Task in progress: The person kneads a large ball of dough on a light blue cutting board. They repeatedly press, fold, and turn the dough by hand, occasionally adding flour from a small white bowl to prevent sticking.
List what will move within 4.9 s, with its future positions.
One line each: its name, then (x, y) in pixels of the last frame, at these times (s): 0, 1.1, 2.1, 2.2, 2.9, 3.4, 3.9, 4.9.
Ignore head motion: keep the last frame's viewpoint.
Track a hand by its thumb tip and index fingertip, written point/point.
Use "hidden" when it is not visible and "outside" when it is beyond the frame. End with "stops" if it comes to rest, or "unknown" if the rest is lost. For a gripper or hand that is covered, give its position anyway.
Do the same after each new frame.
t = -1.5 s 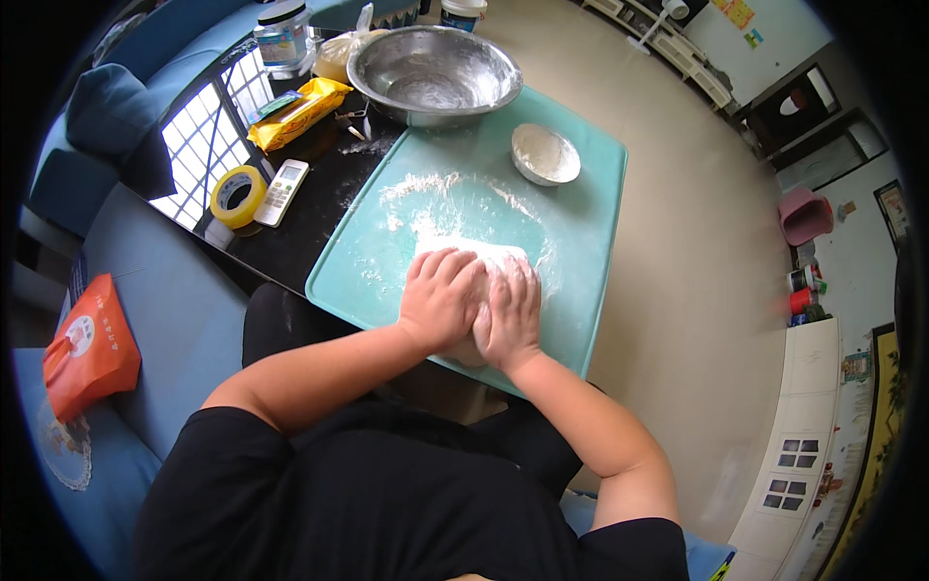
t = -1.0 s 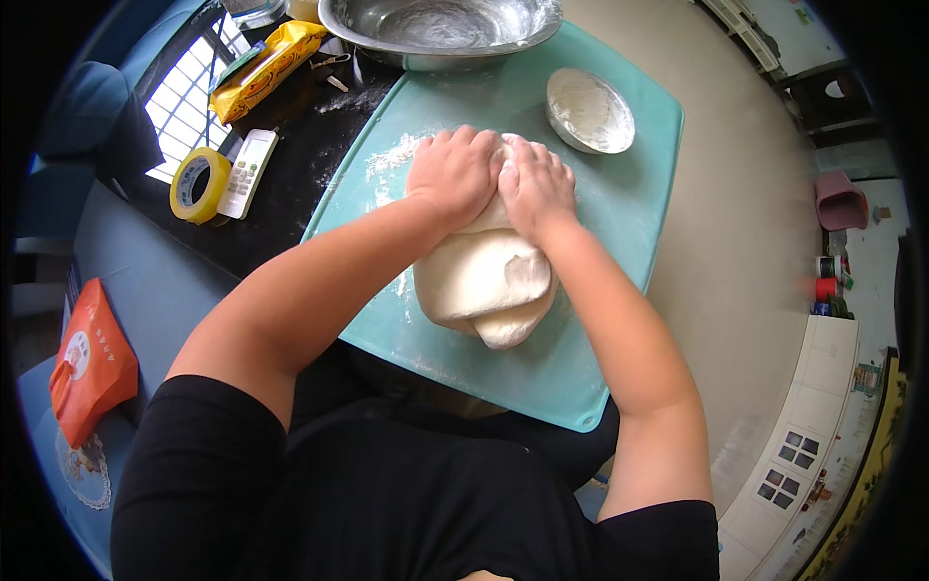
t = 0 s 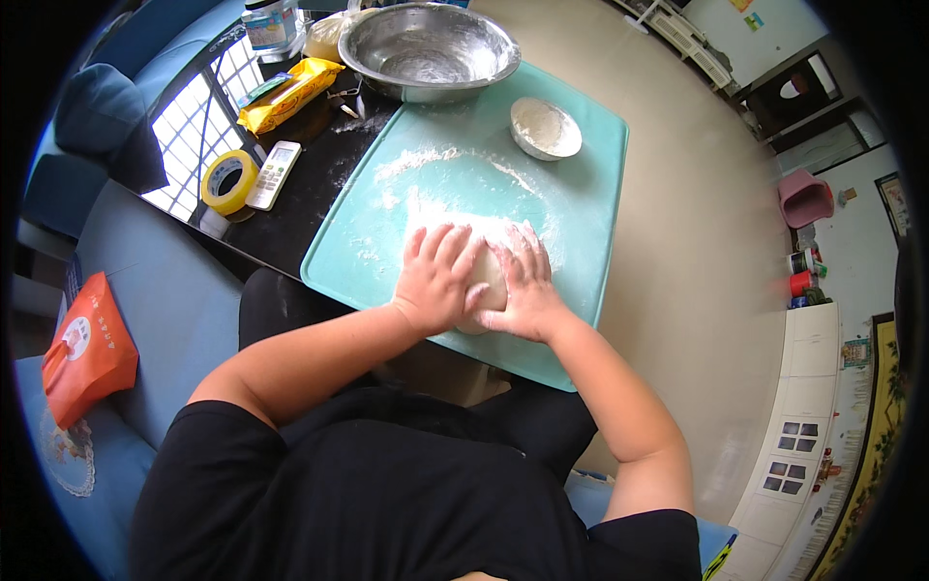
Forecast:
large white dough ball: (476, 272) (467, 231) (466, 225) (467, 222) (473, 247) (469, 231) (468, 202) (468, 228)
left hand: (479, 287)/(478, 236) (485, 152)/(468, 154) (473, 171)/(467, 152) (474, 162)/(467, 147) (471, 232)/(472, 197) (461, 234)/(462, 192) (468, 158)/(465, 138) (469, 205)/(475, 179)
right hand: (477, 310)/(492, 240) (486, 205)/(503, 169) (469, 174)/(484, 158) (473, 163)/(486, 153) (484, 243)/(502, 207) (466, 236)/(485, 200) (477, 164)/(492, 151) (476, 216)/(494, 185)

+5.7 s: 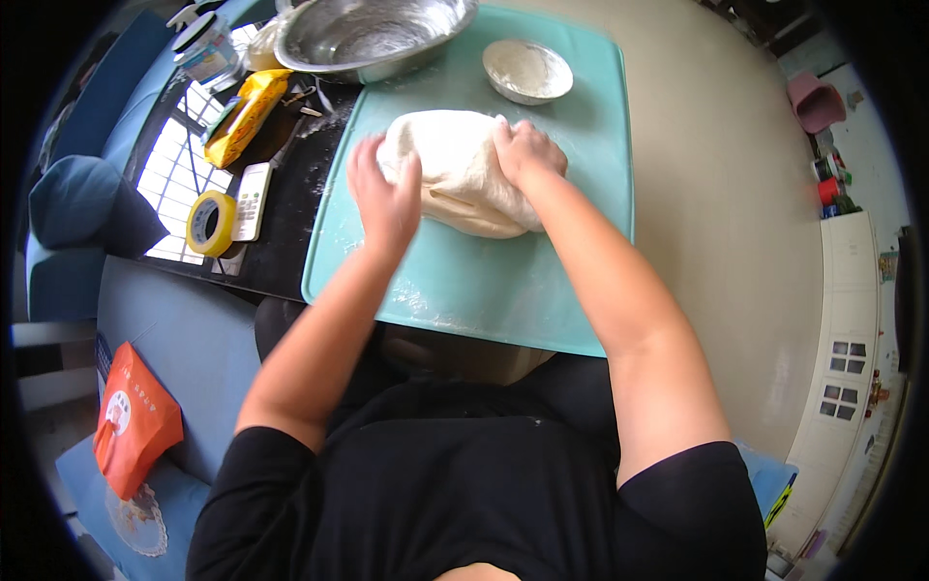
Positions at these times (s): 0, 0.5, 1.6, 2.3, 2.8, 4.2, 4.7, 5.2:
large white dough ball: (463, 171) (463, 214) (472, 201) (476, 208) (467, 202) (470, 187) (469, 219) (464, 227)
left hand: (416, 162)/(382, 136) (456, 202)/(430, 180) (536, 218)/(543, 169) (427, 162)/(414, 141) (445, 216)/(440, 198) (468, 245)/(471, 222) (451, 166)/(450, 180) (457, 203)/(437, 219)
right hand: (497, 122)/(519, 135) (487, 220)/(491, 234) (495, 140)/(504, 128) (449, 253)/(443, 201) (452, 219)/(449, 181) (497, 252)/(503, 234) (514, 171)/(515, 180) (481, 232)/(489, 230)

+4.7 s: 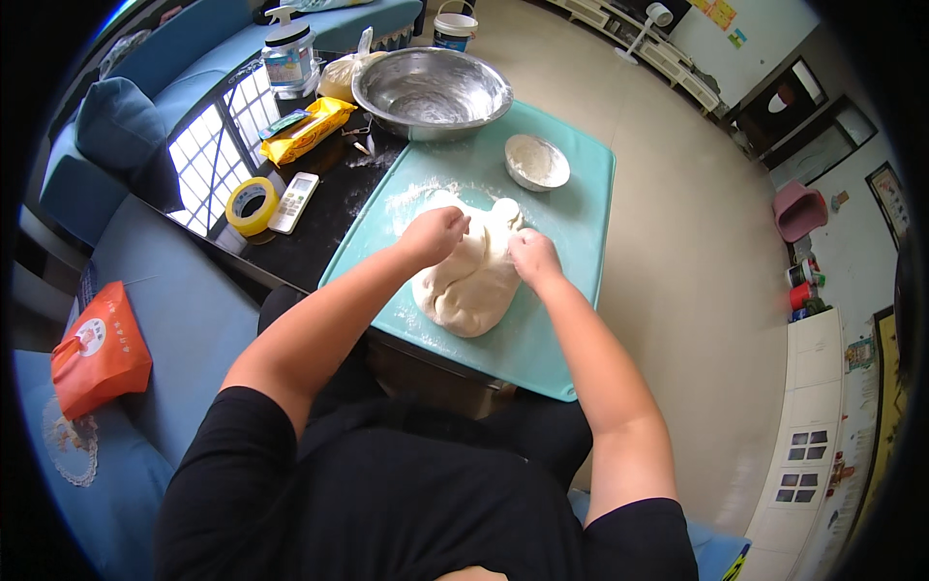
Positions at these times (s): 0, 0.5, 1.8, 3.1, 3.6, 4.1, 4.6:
large white dough ball: (467, 269) (461, 276) (458, 287) (447, 280) (449, 280) (454, 241) (459, 274)
left hand: (465, 223)/(460, 234) (461, 255)/(442, 264) (465, 237)/(461, 237) (451, 202)/(446, 189) (450, 282)/(458, 244) (461, 191)/(455, 188) (468, 232)/(465, 212)
right hand: (510, 239)/(509, 247) (474, 283)/(479, 285) (473, 240)/(488, 224) (457, 217)/(470, 213) (458, 285)/(474, 243) (471, 195)/(481, 189) (470, 221)/(490, 203)

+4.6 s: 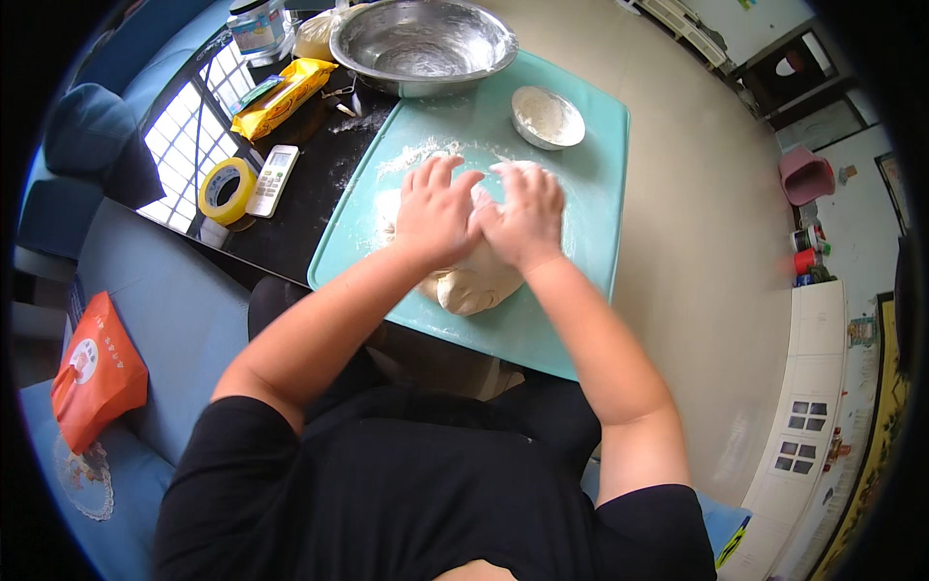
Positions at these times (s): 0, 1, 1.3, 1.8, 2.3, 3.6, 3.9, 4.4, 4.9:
large white dough ball: (469, 253) (475, 262) (465, 268) (468, 270) (466, 267) (467, 223) (478, 246) (480, 244) (486, 237)
left hand: (477, 204)/(473, 180) (437, 242)/(446, 233) (431, 171)/(418, 135) (515, 240)/(530, 231) (423, 302)/(446, 231) (449, 224)/(437, 221) (513, 241)/(507, 209) (518, 263)/(528, 242) (523, 257)/(534, 238)
right hand: (479, 192)/(502, 169) (471, 301)/(493, 270) (466, 321)/(485, 289) (462, 320)/(480, 284) (461, 327)/(484, 277) (494, 225)/(514, 229) (494, 270)/(505, 275) (538, 268)/(545, 267) (518, 122)/(514, 111)

